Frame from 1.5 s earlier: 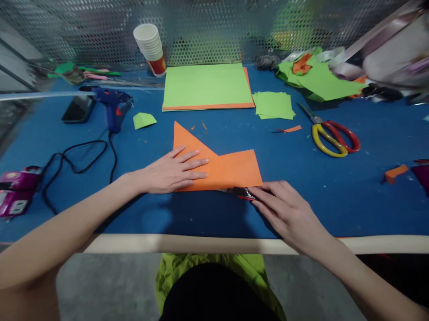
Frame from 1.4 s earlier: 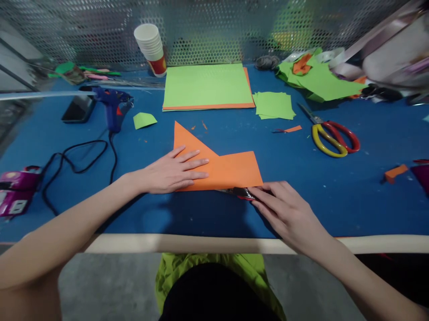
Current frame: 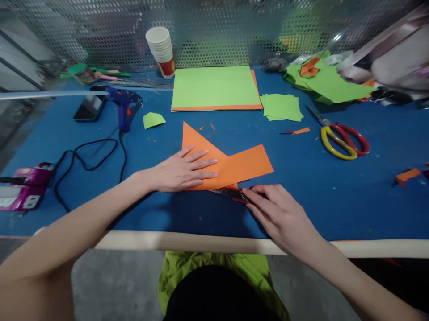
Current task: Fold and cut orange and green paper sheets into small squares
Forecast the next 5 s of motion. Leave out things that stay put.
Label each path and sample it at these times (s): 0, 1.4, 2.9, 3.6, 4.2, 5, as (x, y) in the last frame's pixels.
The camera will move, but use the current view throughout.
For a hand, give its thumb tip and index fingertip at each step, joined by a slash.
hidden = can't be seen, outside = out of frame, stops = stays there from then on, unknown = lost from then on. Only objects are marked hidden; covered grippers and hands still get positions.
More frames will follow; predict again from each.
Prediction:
red and black utility knife: (240, 196) (232, 196) (221, 199) (216, 200) (217, 201) (213, 202)
left hand: (199, 181)/(216, 176) (192, 178)/(207, 173) (192, 181)/(207, 173) (192, 181)/(202, 175) (192, 180)/(206, 171) (188, 176)/(203, 166)
right hand: (250, 203)/(239, 192) (243, 204)/(232, 193) (231, 207)/(223, 195) (228, 209)/(220, 196) (226, 210)/(216, 198) (221, 210)/(212, 198)

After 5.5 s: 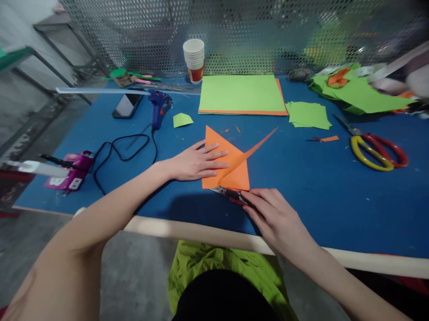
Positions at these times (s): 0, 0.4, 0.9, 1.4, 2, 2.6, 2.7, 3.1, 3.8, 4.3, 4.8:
red and black utility knife: (240, 198) (239, 198) (237, 202) (275, 212) (313, 209) (314, 212) (324, 211) (351, 185) (354, 188) stops
left hand: (214, 174)/(227, 166) (214, 174)/(226, 166) (214, 174)/(227, 166) (216, 172)/(226, 159) (227, 190)/(239, 177) (229, 193)/(236, 185) (229, 192)/(236, 185) (230, 195)/(235, 181) (227, 193)/(227, 178) (227, 194)/(229, 176) (223, 192)/(231, 179)
right hand: (248, 206)/(238, 194) (247, 205)/(237, 194) (248, 209)/(238, 198) (290, 221)/(282, 207) (328, 214)/(311, 205) (338, 215)/(316, 207) (347, 215)/(326, 207) (366, 192)/(359, 181) (294, 236)/(280, 199) (293, 190)/(281, 185) (300, 191)/(282, 189)

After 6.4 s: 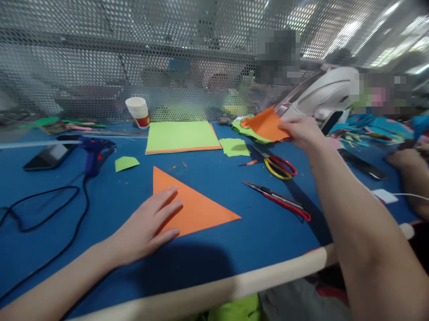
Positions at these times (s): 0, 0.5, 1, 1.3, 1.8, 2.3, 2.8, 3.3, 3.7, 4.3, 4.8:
orange paper sheet: (186, 207) (188, 208) (190, 211) (191, 207) (188, 207) (179, 206) (180, 207) (190, 211) (199, 217) (202, 214) (189, 203)
orange paper strip: (266, 125) (265, 127) (257, 128) (257, 133) stops
crumpled orange and green paper piece: (245, 123) (245, 123) (245, 123) (240, 123) (224, 125) stops
left hand: (174, 227)/(181, 205) (171, 228)/(185, 208) (172, 233)/(186, 213) (175, 233)/(188, 211) (173, 235)/(186, 211) (159, 205)/(167, 200) (157, 183)/(162, 171) (164, 181)/(163, 186) (169, 180)/(170, 183) (168, 183)/(161, 189) (150, 178)/(147, 183)
right hand: (271, 126)/(273, 126) (269, 124)/(273, 124) (260, 120)/(263, 117) (241, 120)/(243, 118) (235, 113)/(233, 114) (216, 215)/(203, 211) (217, 215)/(208, 202) (212, 195)/(204, 189) (207, 193)/(210, 200) (194, 189)/(207, 196) (230, 185)/(236, 196)

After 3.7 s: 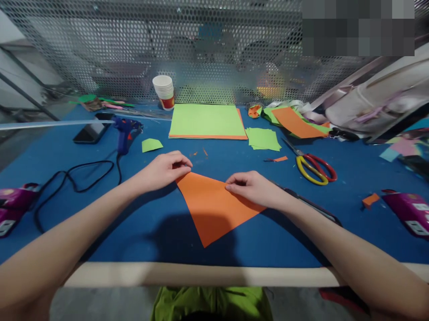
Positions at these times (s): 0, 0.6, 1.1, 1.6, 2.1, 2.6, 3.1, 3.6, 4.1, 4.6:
orange paper sheet: (214, 207) (219, 206) (207, 192) (209, 188) (208, 187) (214, 176) (211, 191) stops
left hand: (190, 168)/(189, 170) (188, 170)/(182, 175) (172, 163)/(169, 167) (168, 166)/(174, 156) (172, 158)/(171, 157) (175, 166)/(173, 158) (205, 217)/(212, 199) (212, 212)/(205, 201) (204, 216)/(208, 189) (215, 250)/(218, 212)
right hand: (226, 186)/(227, 192) (213, 180)/(226, 189) (252, 182)/(257, 194) (259, 181)/(249, 174) (241, 191)/(237, 171) (244, 173)/(254, 184) (241, 182)/(239, 169) (241, 181)/(231, 176) (227, 212)/(221, 182) (229, 214)/(228, 187)

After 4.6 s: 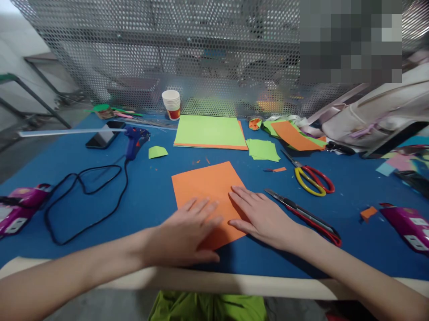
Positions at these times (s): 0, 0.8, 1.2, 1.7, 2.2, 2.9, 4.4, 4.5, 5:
orange paper sheet: (211, 201) (218, 206) (219, 206) (238, 197) (229, 189) (220, 201) (216, 212) (216, 208) (218, 214)
left hand: (215, 256)/(218, 218) (186, 221)/(186, 204) (190, 182)/(187, 171) (204, 179)/(200, 177) (208, 184)/(209, 175) (194, 196)/(192, 192) (186, 194)/(190, 193) stops
right hand: (229, 220)/(228, 195) (259, 242)/(244, 219) (242, 219)/(239, 207) (246, 181)/(259, 144) (248, 180)/(247, 173) (246, 195)/(242, 192) (249, 205)/(239, 201) stops

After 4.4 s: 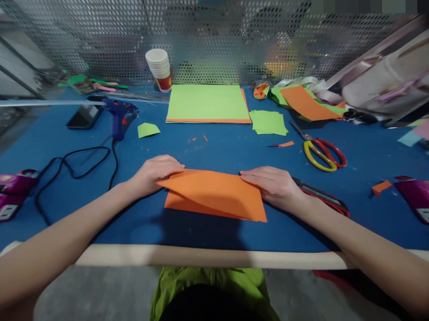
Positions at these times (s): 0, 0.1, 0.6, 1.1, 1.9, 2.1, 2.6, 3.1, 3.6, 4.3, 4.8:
left hand: (180, 175)/(185, 174) (180, 173)/(184, 173) (179, 175)/(185, 175) (174, 174)/(183, 174) (217, 210)/(222, 192) (206, 210)/(215, 193) (198, 206)/(210, 190) (197, 206)/(208, 191) stops
right hand: (250, 184)/(238, 180) (249, 185)/(236, 180) (252, 186)/(238, 181) (255, 186)/(235, 183) (252, 187)/(237, 183) (252, 186)/(238, 183) (257, 203)/(237, 196) (257, 203)/(237, 197) (260, 205)/(246, 202) (261, 204)/(245, 203) (257, 211)/(246, 204)

